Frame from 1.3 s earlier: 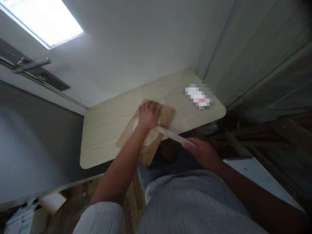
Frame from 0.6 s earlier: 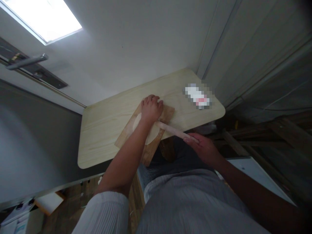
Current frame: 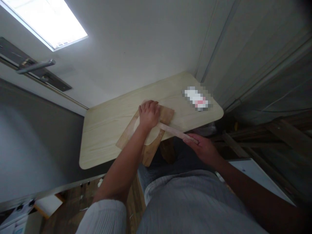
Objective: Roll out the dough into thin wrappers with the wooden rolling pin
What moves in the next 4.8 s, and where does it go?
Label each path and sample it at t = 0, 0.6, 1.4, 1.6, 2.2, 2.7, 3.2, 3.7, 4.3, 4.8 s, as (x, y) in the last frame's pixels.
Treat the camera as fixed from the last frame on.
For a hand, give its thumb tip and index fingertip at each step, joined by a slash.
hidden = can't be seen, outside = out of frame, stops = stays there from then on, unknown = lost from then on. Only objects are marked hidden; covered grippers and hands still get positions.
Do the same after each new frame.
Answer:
wooden rolling pin: (173, 131) (174, 129) (175, 127) (175, 126) (177, 124) (175, 128) (169, 137) stops
left hand: (159, 107)/(158, 104) (161, 106)/(160, 103) (163, 104)/(161, 105) (164, 103)/(161, 104) (168, 99)/(165, 98) (165, 104)/(163, 101) (154, 123)/(153, 115) (151, 129)/(148, 119) (152, 124)/(150, 116) (151, 127)/(149, 118)
right hand: (185, 140)/(183, 138) (186, 139)/(186, 136) (189, 135)/(189, 134) (189, 134)/(190, 135) (191, 131)/(191, 133) (187, 136)/(186, 136) (182, 145)/(182, 143) (182, 146)/(182, 145) (184, 141)/(183, 140) (183, 142)/(182, 142)

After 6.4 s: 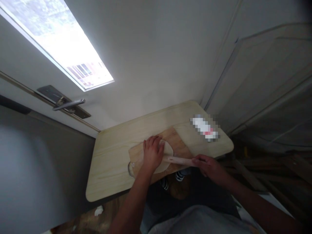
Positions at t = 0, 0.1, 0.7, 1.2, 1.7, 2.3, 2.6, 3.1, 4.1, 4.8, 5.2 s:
wooden rolling pin: (175, 160) (179, 159) (189, 159) (188, 156) (182, 163) (170, 164) (170, 160) (174, 158) (173, 153) (176, 155) (177, 153)
left hand: (162, 144)/(163, 139) (167, 142)/(167, 137) (177, 136)/(176, 133) (177, 131)/(176, 129) (162, 141)/(163, 139) (139, 148)/(141, 145) (148, 149)/(149, 145) (158, 143)/(158, 140) (160, 136)/(158, 134) (161, 141)/(159, 138) (161, 139)/(159, 135)
right hand: (193, 160)/(195, 166) (199, 159)/(199, 166) (204, 162)/(204, 164) (204, 158)/(204, 162) (198, 174)/(198, 174) (185, 171)/(184, 168) (183, 162)/(182, 156) (188, 162)/(187, 157) (185, 149)/(189, 149) (189, 155)/(191, 153) (189, 154)/(190, 150)

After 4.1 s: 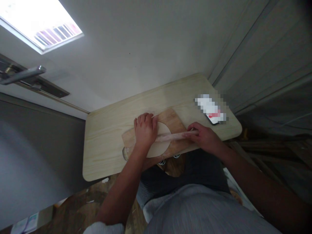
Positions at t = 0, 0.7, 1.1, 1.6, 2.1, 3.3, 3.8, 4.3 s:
wooden rolling pin: (170, 137) (173, 140) (174, 138) (174, 136) (174, 134) (172, 131) stops
right hand: (184, 134)/(188, 133) (189, 140)/(191, 138) (189, 139)/(190, 134) (189, 135)/(190, 134) (188, 132)/(190, 131) (188, 127)/(190, 125) (189, 133)/(192, 128) (189, 131)/(191, 125)

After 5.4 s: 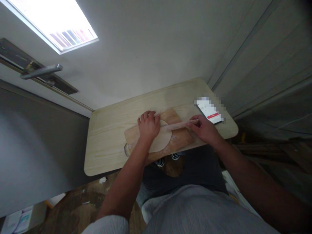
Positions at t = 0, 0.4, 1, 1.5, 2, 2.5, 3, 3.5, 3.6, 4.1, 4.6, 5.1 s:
wooden rolling pin: (172, 127) (174, 133) (172, 128) (171, 123) (169, 121) (171, 122) (169, 120) (168, 118) (168, 118) (166, 116) (164, 114) (165, 113)
left hand: (158, 115)/(156, 113) (161, 127)/(157, 121) (160, 119)/(157, 115) (157, 113)/(155, 110) (155, 109)/(154, 109) (162, 116)/(156, 114) (159, 112)/(155, 111) (158, 109)/(154, 111) (157, 108)/(154, 110) (154, 104)/(152, 108) (152, 101)/(152, 105) (153, 103)/(152, 108)
right hand: (187, 124)/(190, 122) (190, 135)/(194, 130) (187, 127)/(190, 121) (184, 119)/(186, 117) (183, 116)/(185, 115) (184, 117)/(185, 114) (182, 115)/(185, 112) (180, 111)/(184, 111) (180, 110)/(183, 110) (178, 106)/(182, 108) (175, 101)/(180, 105) (174, 100)/(179, 103)

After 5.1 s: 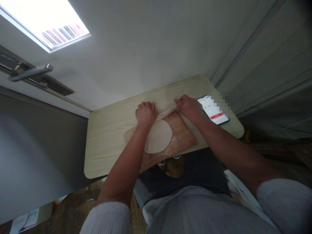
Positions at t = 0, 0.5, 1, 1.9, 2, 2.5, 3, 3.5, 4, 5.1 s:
wooden rolling pin: (165, 113) (168, 114) (171, 116) (181, 125) (182, 128) (183, 144) (179, 146) (188, 139) (188, 139) (186, 154)
left hand: (153, 104)/(152, 108) (155, 107)/(154, 110) (163, 114)/(159, 111) (186, 139)/(173, 125) (186, 141)/(175, 128) (177, 153)/(176, 139) (170, 143)/(165, 136) (184, 114)/(179, 111) (183, 118)/(176, 112) (178, 146)/(174, 131)
right hand: (175, 99)/(180, 102) (178, 102)/(182, 103) (182, 105)/(184, 104) (192, 115)/(192, 114) (193, 118)/(195, 118) (197, 143)/(200, 146) (191, 155)/(201, 158) (200, 148)/(209, 152) (201, 141)/(209, 147) (198, 163)/(206, 165)

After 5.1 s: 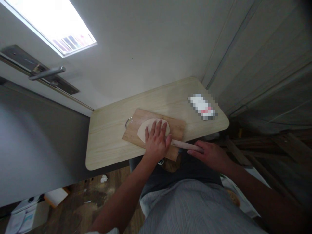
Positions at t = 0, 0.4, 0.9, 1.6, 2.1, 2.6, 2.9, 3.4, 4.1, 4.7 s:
wooden rolling pin: (178, 144) (177, 133) (176, 129) (175, 136) (174, 143) (171, 150) (172, 150) (165, 134) (167, 135) (165, 140)
left hand: (170, 136)/(167, 124) (167, 109)/(164, 104) (169, 110)/(165, 107) (170, 121)/(167, 113) (168, 132)/(164, 121) (163, 146)/(159, 131) (160, 143)/(155, 130) (155, 114)/(152, 110) (161, 113)/(157, 108) (159, 120)/(156, 115)
right hand: (189, 151)/(196, 154) (188, 140)/(193, 141) (187, 133)/(193, 135) (188, 139)/(195, 144) (185, 149)/(194, 152) (183, 160)/(191, 162) (184, 159)/(191, 162) (176, 142)/(182, 140) (180, 138)/(185, 143) (180, 145)/(186, 151)

